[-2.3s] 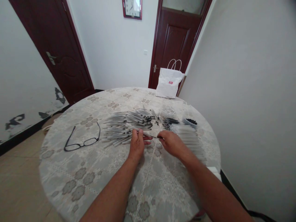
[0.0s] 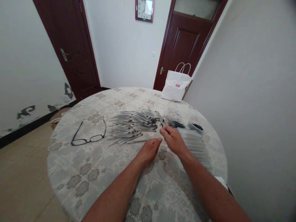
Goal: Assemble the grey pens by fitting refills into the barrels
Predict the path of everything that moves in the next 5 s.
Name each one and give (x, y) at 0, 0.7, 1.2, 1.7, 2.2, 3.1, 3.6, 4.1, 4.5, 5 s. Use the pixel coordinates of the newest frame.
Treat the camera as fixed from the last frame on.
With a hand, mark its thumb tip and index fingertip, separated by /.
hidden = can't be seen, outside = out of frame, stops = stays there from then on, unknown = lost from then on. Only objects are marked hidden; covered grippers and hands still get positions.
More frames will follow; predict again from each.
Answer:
translucent grey pen barrel: (160, 136) (153, 135) (164, 143) (188, 132) (190, 133) hidden hidden hidden hidden hidden
left hand: (161, 138)/(158, 147) (155, 135)/(155, 133) (159, 136)/(157, 136) (154, 135)/(153, 139) (151, 135)/(150, 137) (147, 143)/(147, 141) (147, 141)/(148, 139) (145, 139)/(147, 135) (149, 131)/(148, 129) (149, 132)/(149, 132)
right hand: (161, 130)/(161, 135) (179, 116)/(177, 112) (170, 144)/(168, 143) (195, 135)/(192, 134) (197, 136)/(193, 134) (177, 150)/(172, 147) (158, 149)/(155, 148) (154, 151)/(149, 147) (156, 146)/(152, 147) (153, 140)/(153, 145)

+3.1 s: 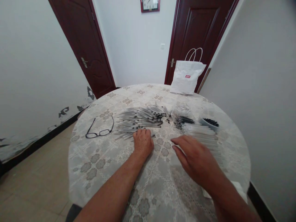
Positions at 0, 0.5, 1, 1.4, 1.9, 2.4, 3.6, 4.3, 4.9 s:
translucent grey pen barrel: hidden hidden hidden (152, 136) (150, 131) (148, 134) (148, 130) (150, 130) (151, 129)
left hand: (150, 138)/(150, 136) (150, 136)/(151, 134) (148, 135)/(150, 131) (150, 127)/(150, 125) (149, 127)/(149, 128) (149, 131)/(149, 133) (149, 132)/(149, 131) (146, 129)/(147, 129) (146, 127)/(146, 127)
right hand: (175, 147)/(171, 143) (159, 145)/(156, 144) (156, 147)/(151, 142) (156, 142)/(153, 142) (152, 135)/(154, 140) (152, 138)/(152, 144) (176, 126)/(176, 128) (161, 127)/(161, 137) (160, 130)/(159, 138)

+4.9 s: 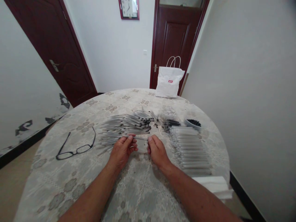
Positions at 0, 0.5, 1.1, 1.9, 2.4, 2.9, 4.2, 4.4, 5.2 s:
translucent grey pen barrel: (140, 138) (140, 139) (140, 141) (138, 142) (138, 141) (137, 140) (136, 141) (131, 142) (131, 140)
left hand: (134, 137)/(134, 136) (133, 139)/(134, 137) (135, 139)/(137, 139) (134, 138)/(135, 139) (133, 138)/(135, 139) (133, 138)/(135, 139) (130, 136)/(131, 139) (127, 136)/(128, 139) (127, 136)/(127, 140)
right hand: (150, 138)/(149, 147) (148, 139)/(148, 144) (147, 141)/(147, 148) (145, 142)/(146, 147) (144, 143)/(144, 145) unknown

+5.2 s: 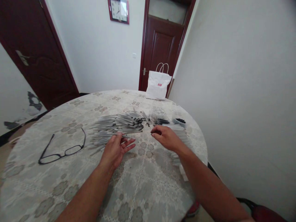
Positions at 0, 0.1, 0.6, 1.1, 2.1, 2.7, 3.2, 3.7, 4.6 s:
translucent grey pen barrel: (127, 137) (127, 138) (129, 139) (130, 140) (134, 144) (136, 143) (150, 136) (151, 133) hidden
thin black pen refill: hidden hidden hidden (136, 144) (169, 122) hidden hidden hidden hidden
left hand: (123, 133)/(123, 137) (124, 133)/(124, 137) (128, 134)/(128, 139) (129, 134)/(129, 139) (139, 143)/(138, 147) (142, 146)/(142, 145) (140, 147)/(142, 144) (139, 148)/(142, 146) (139, 147)/(141, 147)
right hand: (153, 135)/(151, 135) (160, 132)/(158, 132) (167, 120)/(166, 118) (136, 146)/(136, 146) (176, 120)/(175, 121) (140, 152)/(137, 145) (155, 142)/(151, 137) (154, 135)/(152, 135) (157, 141)/(158, 139)

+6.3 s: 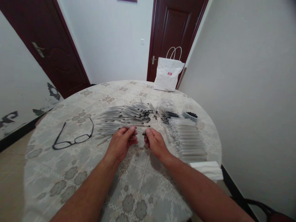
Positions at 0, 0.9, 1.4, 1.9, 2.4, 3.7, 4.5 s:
translucent grey pen barrel: (139, 131) (138, 132) (138, 132) (137, 130) (138, 130) (131, 131) (138, 144)
left hand: (135, 128)/(136, 129) (134, 129)/(135, 131) (134, 128)/(135, 130) (134, 128)/(134, 130) (134, 128)/(134, 131) (132, 126)/(130, 130) (143, 138)/(148, 141)

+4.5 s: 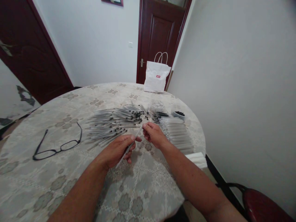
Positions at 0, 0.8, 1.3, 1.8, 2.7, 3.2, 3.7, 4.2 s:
translucent grey pen barrel: (131, 144) (131, 148) (133, 144) (117, 125) (129, 126) (130, 132) (137, 136) (142, 130)
thin black pen refill: hidden hidden hidden (125, 147) (167, 113) (160, 113) hidden hidden
left hand: (136, 137)/(141, 140) (137, 139)/(142, 145) (136, 137)/(140, 142) (121, 128)/(122, 131) (130, 133)/(130, 128) (132, 135)/(134, 137) (138, 137)/(135, 147) (136, 135)/(133, 146)
right hand: (142, 125)/(144, 130) (145, 127)/(147, 133) (147, 125)/(146, 128) (123, 150)/(129, 145) (173, 113)/(171, 113) (164, 115)/(163, 115) (138, 134)/(138, 135) (147, 126)/(147, 128)

